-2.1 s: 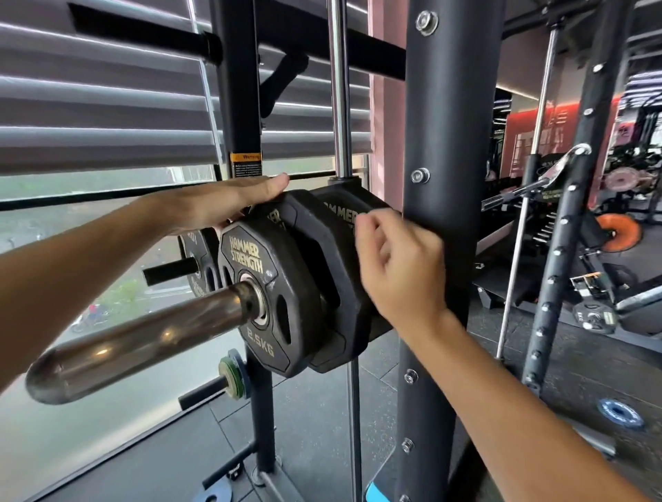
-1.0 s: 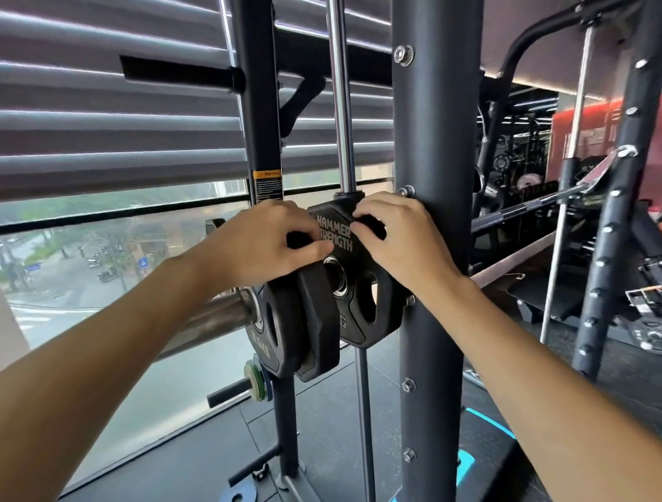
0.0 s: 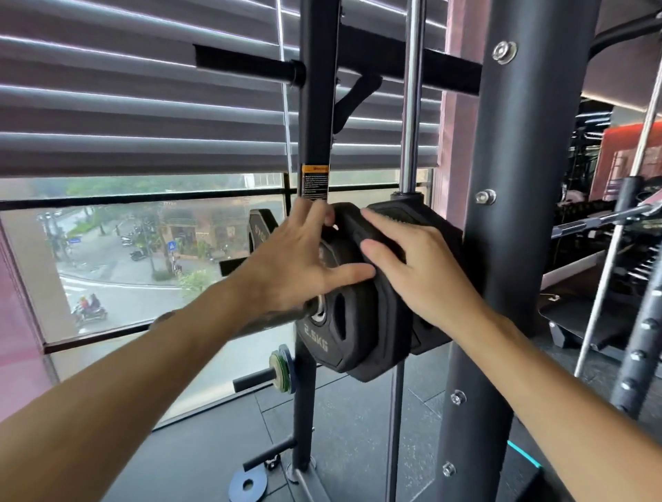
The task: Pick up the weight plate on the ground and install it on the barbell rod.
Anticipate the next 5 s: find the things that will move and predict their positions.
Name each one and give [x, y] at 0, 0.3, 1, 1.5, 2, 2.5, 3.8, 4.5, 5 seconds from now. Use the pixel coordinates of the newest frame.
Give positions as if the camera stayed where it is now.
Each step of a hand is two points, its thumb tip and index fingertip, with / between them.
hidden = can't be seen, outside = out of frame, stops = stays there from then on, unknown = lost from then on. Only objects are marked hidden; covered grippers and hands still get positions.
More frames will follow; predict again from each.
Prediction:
black 2.5 kg weight plate: [331, 302] [325, 302] [274, 312] stops
black 5 kg weight plate: [381, 292] [383, 294] [361, 291] [362, 291] [366, 291] [380, 287] [392, 283] [392, 282] [380, 275]
left hand: [371, 274]/[339, 231] [358, 286]/[339, 249] [296, 262]/[293, 267] [345, 230]/[332, 223] [328, 249]/[330, 224] [348, 241]/[345, 221] [364, 229]/[378, 204] [365, 227]/[375, 206] [291, 215]/[309, 223]
right hand: [364, 239]/[361, 203] [358, 243]/[354, 205] [361, 249]/[353, 198] [355, 232]/[377, 218] [370, 251]/[406, 245] [398, 256]/[415, 230] [394, 238]/[432, 208] [399, 247]/[444, 221] [368, 232]/[391, 205]

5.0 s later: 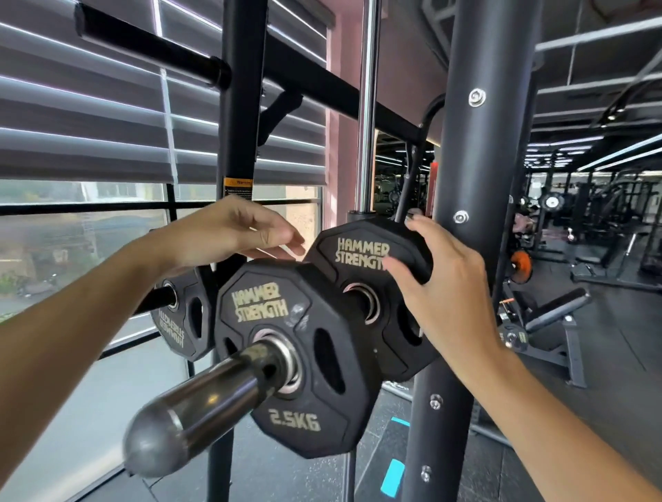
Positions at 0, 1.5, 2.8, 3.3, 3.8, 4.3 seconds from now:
black 2.5 kg weight plate: [290, 358] [351, 310] [366, 309] [369, 307] stops
black 5 kg weight plate: [368, 298] [370, 240] stops
left hand: [288, 239]/[301, 248] [317, 296]/[314, 246] [313, 300]/[310, 262] [313, 296]/[319, 265] [311, 296]/[316, 263] [305, 240]/[315, 204]
right hand: [383, 256]/[399, 227] [403, 314]/[408, 263] [406, 312]/[420, 286] [396, 324]/[426, 283] [398, 326]/[423, 288] [391, 292]/[428, 258]

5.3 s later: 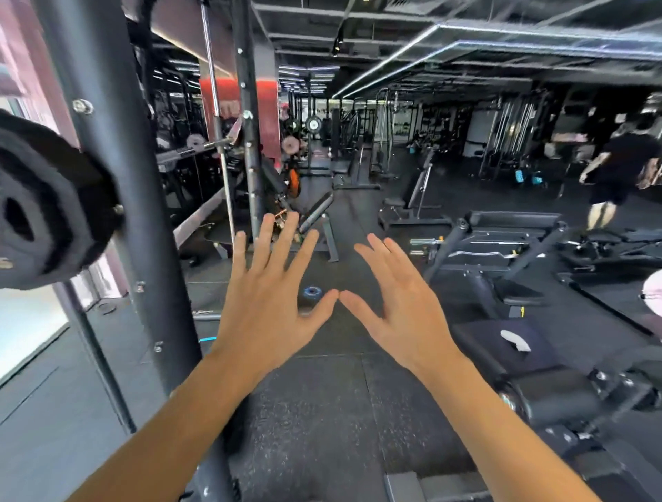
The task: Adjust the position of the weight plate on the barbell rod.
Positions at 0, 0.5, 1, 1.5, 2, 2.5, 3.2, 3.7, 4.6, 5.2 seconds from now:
left hand: [334, 290]/[311, 232] [326, 225]/[311, 202] [325, 182]/[335, 190] [351, 175]/[342, 165] [331, 165]/[325, 161] [310, 156]/[303, 155] [273, 140]/[269, 136] [252, 135]/[251, 129] [248, 148]/[249, 132] [249, 145]/[247, 125]
right hand: [344, 291]/[358, 244] [343, 223]/[353, 203] [370, 181]/[354, 182] [352, 175]/[353, 166] [338, 162]/[336, 158] [315, 154]/[310, 150] [279, 134]/[271, 127] [253, 127]/[245, 119] [230, 129]/[228, 123] [232, 129]/[233, 123]

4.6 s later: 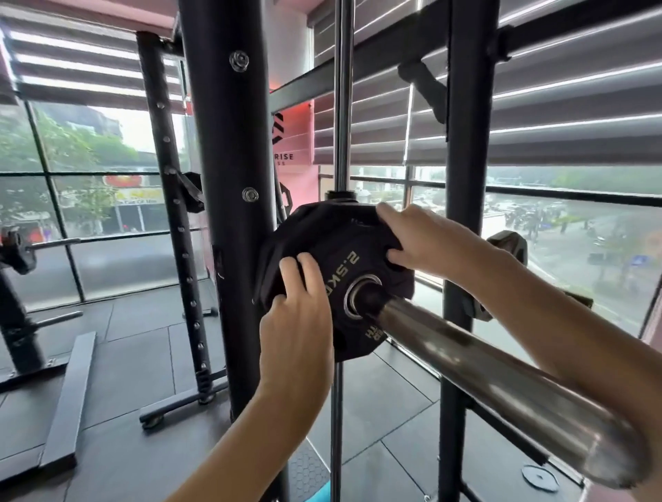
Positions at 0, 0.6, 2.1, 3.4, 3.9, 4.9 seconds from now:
black 2.5 kg weight plate: [357, 296] [379, 309] [409, 332] stops
black 5 kg weight plate: [321, 230] [321, 230] [339, 285] [350, 303] stops
black 5 kg weight plate: [277, 254] [277, 254] [277, 254] [320, 276] [319, 277] [325, 278]
left hand: [319, 341]/[296, 270] [330, 344]/[334, 250] [304, 262]/[295, 227] [284, 239]/[285, 226] [310, 219]/[310, 198] [324, 216]/[326, 192]
right hand: [389, 250]/[383, 225] [413, 264]/[408, 238] [377, 243]/[373, 208] [353, 204]/[350, 197] [343, 219]/[328, 203] [316, 203]/[338, 202]

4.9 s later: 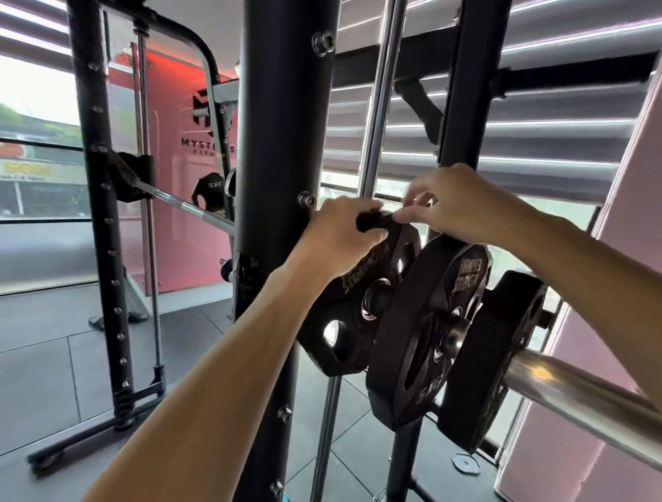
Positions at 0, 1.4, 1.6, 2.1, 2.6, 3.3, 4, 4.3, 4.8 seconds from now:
black 2.5 kg weight plate: [492, 360] [492, 360] [492, 360] [492, 360] [503, 360] [450, 340] [408, 318] [407, 318] [417, 319]
black 5 kg weight plate: [428, 331] [418, 311] [420, 308] [432, 305] [471, 317] [541, 308] [592, 323] stops
black 5 kg weight plate: [364, 296] [311, 321] [311, 321] [311, 321] [311, 321] hidden hidden hidden hidden
left hand: [385, 231]/[380, 204] [422, 256]/[393, 201] [417, 255]/[397, 206] [404, 244]/[395, 206] [406, 242]/[393, 207] [395, 227]/[392, 215] [392, 230]/[390, 216] [406, 243]/[392, 217] [429, 260]/[397, 218]
right hand: [389, 217]/[397, 217] [422, 278]/[431, 221] [409, 273]/[420, 218] [405, 257]/[398, 239] [509, 269]/[489, 277] [481, 308]/[468, 275] [433, 283]/[424, 241] [432, 281]/[464, 264] [441, 272]/[454, 245]

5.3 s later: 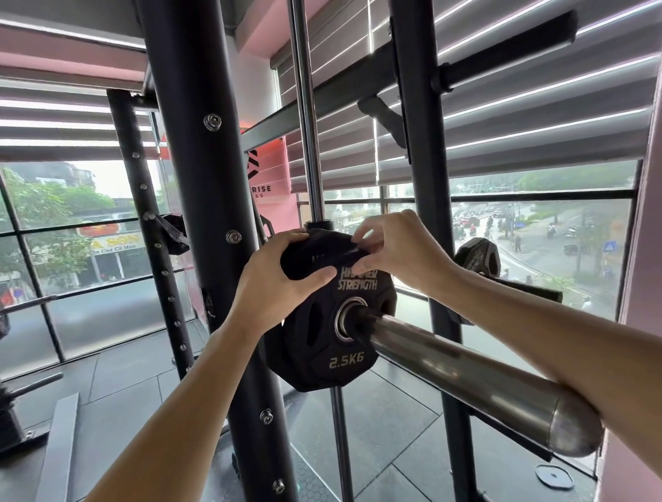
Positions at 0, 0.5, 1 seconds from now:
right hand: [351, 276]/[355, 246] [359, 276]/[362, 257] [359, 277]/[361, 258]

